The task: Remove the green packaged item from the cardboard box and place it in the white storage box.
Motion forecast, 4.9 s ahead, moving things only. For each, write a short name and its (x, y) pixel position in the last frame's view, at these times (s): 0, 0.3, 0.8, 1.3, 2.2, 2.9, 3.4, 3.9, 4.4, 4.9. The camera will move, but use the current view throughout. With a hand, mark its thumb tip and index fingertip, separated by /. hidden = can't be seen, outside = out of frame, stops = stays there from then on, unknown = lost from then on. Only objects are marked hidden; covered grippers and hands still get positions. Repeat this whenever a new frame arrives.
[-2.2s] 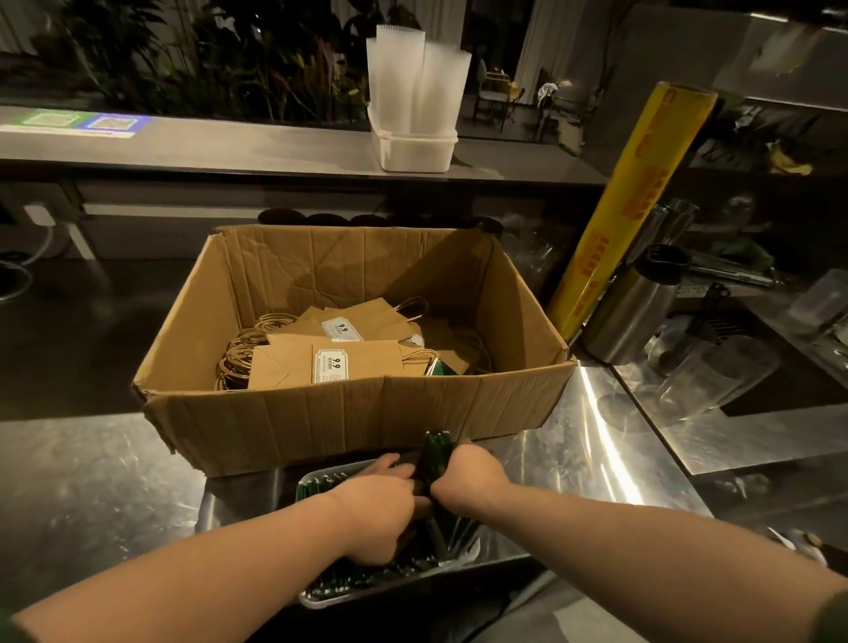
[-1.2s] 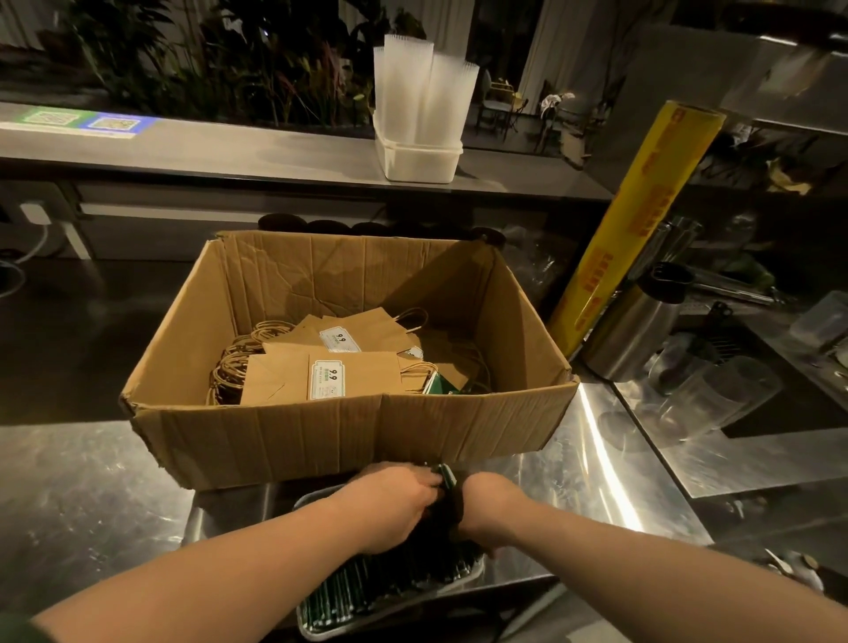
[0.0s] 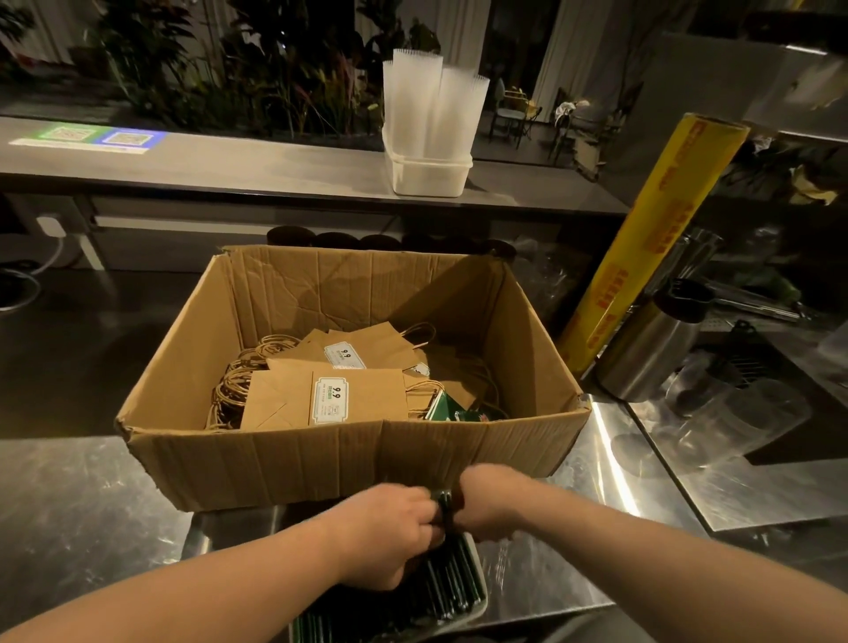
bunch of green packets: (452, 410) (452, 410) (465, 432) (459, 440) (410, 371) (397, 362) (381, 347) (389, 332) (464, 391) (494, 535)
left hand: (418, 549)/(438, 533) (450, 361)/(449, 368) (437, 392)/(436, 393) (449, 404)/(439, 397) (384, 358)/(384, 346) (347, 365)/(358, 356) (362, 339)/(364, 329) (372, 333)/(367, 311) (462, 444)/(460, 385) (389, 580)/(441, 527)
right hand: (457, 516)/(466, 521) (455, 339)/(462, 346) (494, 418)/(472, 409) (471, 428)/(468, 421) (439, 337)/(440, 331) (425, 323)/(424, 319) (387, 307)/(401, 299) (414, 327)/(422, 327) (463, 384)/(460, 390) (486, 521)/(481, 494)

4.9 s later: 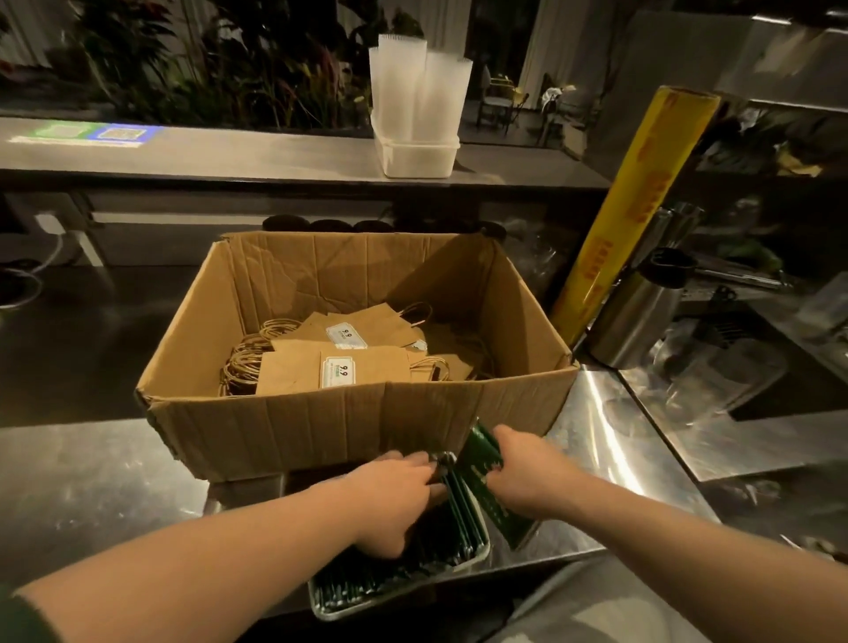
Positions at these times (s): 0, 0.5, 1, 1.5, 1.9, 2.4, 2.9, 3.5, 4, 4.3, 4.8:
white plastic storage box: (400, 550) (400, 550) (400, 550) (400, 550) (400, 550) (400, 550) (400, 550) (402, 533) (399, 529) (398, 524) (406, 551)
bunch of green packets: (493, 484) (464, 480) (447, 486) (441, 498) (446, 500) hidden hidden hidden hidden hidden hidden
left hand: (398, 528)/(444, 481) (394, 549)/(429, 493) (339, 582)/(413, 495) (310, 595)/(401, 501) (309, 588)/(411, 492) (309, 585)/(407, 510) (349, 591)/(415, 492) (353, 591)/(410, 489) (366, 580)/(392, 465) (322, 490)/(305, 485) (326, 537)/(318, 536)
right hand: (485, 469)/(480, 447) (471, 474)/(469, 444) (464, 486)/(455, 446) (451, 510)/(452, 450) (440, 508)/(450, 455) (454, 481)/(460, 429) (442, 467)/(436, 448) (427, 555)/(404, 454) (424, 562)/(409, 457) (465, 480)/(470, 453) (479, 522)/(475, 533)

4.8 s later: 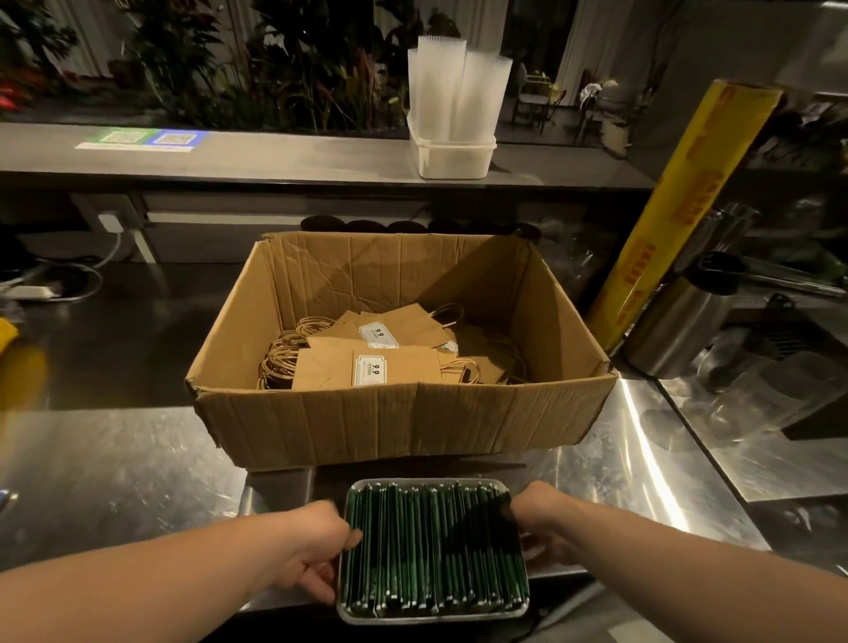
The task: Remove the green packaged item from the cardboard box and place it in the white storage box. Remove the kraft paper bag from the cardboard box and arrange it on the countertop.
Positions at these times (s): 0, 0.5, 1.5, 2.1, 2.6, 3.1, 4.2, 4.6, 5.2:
white plastic storage box: (432, 552) (428, 443) (570, 149) (535, 144) (536, 153) stops
kraft paper bag with label: (367, 369) hidden hidden hidden hidden (366, 365) (300, 253) (284, 270) (283, 274)
kraft paper bag with label: (388, 331) (388, 331) (388, 331) (388, 331) (388, 331) (388, 331) (388, 331) (393, 339) (400, 350)
left hand: (355, 532)/(348, 530) (331, 416)/(321, 414) (499, 107)/(497, 118) (523, 148)/(529, 156) (518, 141)/(518, 148) (358, 297)/(367, 296) (290, 275)/(287, 254) (270, 296)/(260, 273) (270, 296)/(255, 264)
right hand: (507, 528)/(503, 539) (549, 396)/(534, 403) (625, 149)/(618, 147) (545, 152)/(548, 154) (545, 147)/(539, 153) (387, 352)/(399, 324) (394, 314)/(407, 336) unknown

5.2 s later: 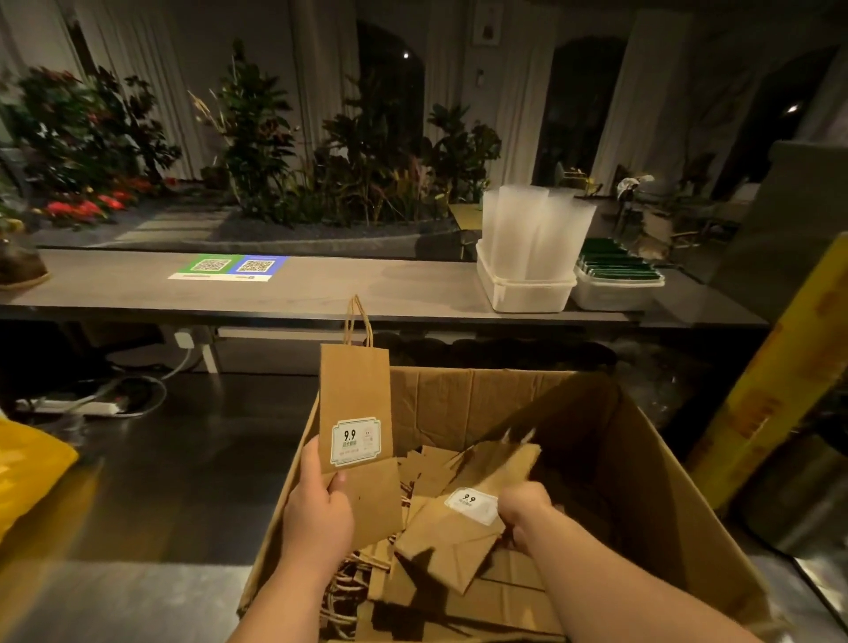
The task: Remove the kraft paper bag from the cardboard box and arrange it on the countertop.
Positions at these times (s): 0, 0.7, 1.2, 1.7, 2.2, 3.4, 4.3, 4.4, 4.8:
kraft paper bag with label: (470, 506) (386, 465) (363, 458) (372, 452) hidden hidden hidden hidden hidden
kraft paper bag with label: hidden (477, 546) (462, 534) (487, 445) (418, 471) (353, 442) hidden hidden hidden
kraft paper bag with label: hidden hidden hidden hidden hidden (486, 474) (383, 445) (382, 441) (350, 434)
kraft paper bag with label: hidden hidden hidden hidden hidden hidden hidden (469, 567) (451, 533)
left hand: (342, 466)/(328, 425) (379, 483)/(368, 450) (357, 475)/(342, 444) (365, 480)/(340, 428) (372, 474)/(369, 430) (344, 468)/(314, 423) (368, 466)/(349, 428) (363, 474)/(343, 428) (338, 472)/(311, 428)
right hand: (498, 507)/(503, 497) (432, 446)/(439, 423) (513, 539)/(517, 482) (467, 449)/(465, 431) (403, 473)/(437, 442) (479, 464)/(476, 446) (391, 459)/(401, 445) (415, 446)/(412, 449) (497, 551)/(501, 499)

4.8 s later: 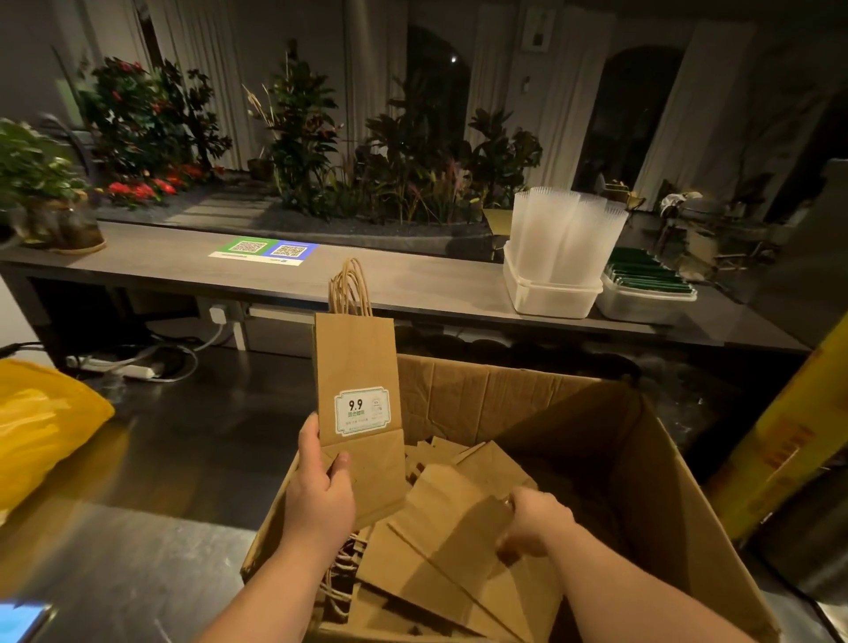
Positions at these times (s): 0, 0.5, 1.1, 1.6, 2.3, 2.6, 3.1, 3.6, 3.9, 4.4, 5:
kraft paper bag with label: (450, 524) (492, 420) (406, 436) (364, 409) (376, 423) hidden hidden hidden hidden hidden hidden
kraft paper bag with label: hidden (452, 571) (452, 571) (452, 571) (457, 427) (387, 430) (381, 417) (353, 409) (355, 409) hidden hidden
kraft paper bag with label: hidden hidden hidden hidden hidden hidden (461, 559) (451, 518) (452, 430) (396, 433) (374, 423)
left hand: (347, 448)/(325, 404) (360, 448)/(344, 403) (366, 441)/(378, 411) (346, 445)/(327, 401) (358, 446)/(340, 402) (371, 452)/(361, 407) (369, 446)/(351, 405) (347, 446)/(321, 411) (350, 442)/(325, 409) (370, 448)/(359, 408) (365, 451)/(341, 406)
right hand: (495, 549)/(505, 499) (492, 418)/(493, 412) (400, 454)/(420, 438) (457, 543)/(466, 503) (451, 423)/(447, 414) (399, 440)/(423, 401) (418, 423)/(414, 431) (478, 529)/(487, 500) (462, 461)/(457, 443) (416, 441)/(444, 396) (441, 435)/(442, 425)

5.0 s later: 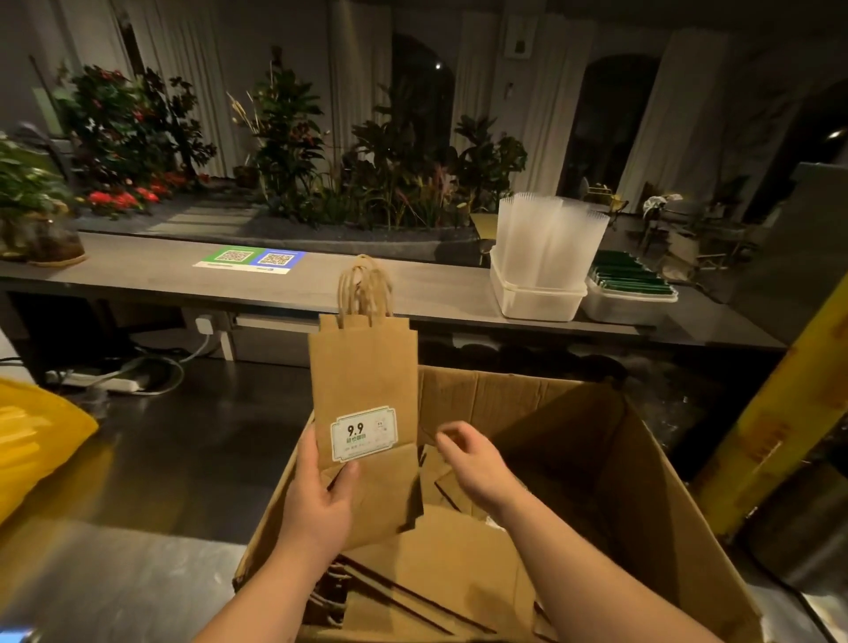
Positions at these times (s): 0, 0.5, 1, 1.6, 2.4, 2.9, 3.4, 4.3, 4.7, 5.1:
kraft paper bag with label: (364, 432) (334, 430) (337, 431) hidden hidden hidden hidden hidden hidden hidden
kraft paper bag with label: (450, 563) (425, 554) (441, 442) (384, 428) (324, 416) (334, 420) hidden hidden hidden hidden
kraft paper bag with label: hidden hidden hidden (453, 577) (432, 547) (462, 423) (398, 435) (259, 402) (257, 404) (385, 210)
left hand: (356, 461)/(331, 416) (331, 454)/(304, 419) (337, 452)/(314, 423) (355, 453)/(338, 415) (322, 453)/(294, 423) (330, 450)/(305, 416) (351, 457)/(339, 413) (246, 447)/(217, 401) (248, 468)/(219, 421) (351, 283)/(347, 264)
right hand: (432, 442)/(433, 432) (474, 555)/(482, 514) (481, 452)/(483, 459) (387, 452)/(418, 412) (483, 565)/(490, 527) (483, 442)/(483, 439) (396, 456)/(435, 400) (287, 451)/(313, 397) (293, 455)/(309, 408) (406, 273)/(420, 246)

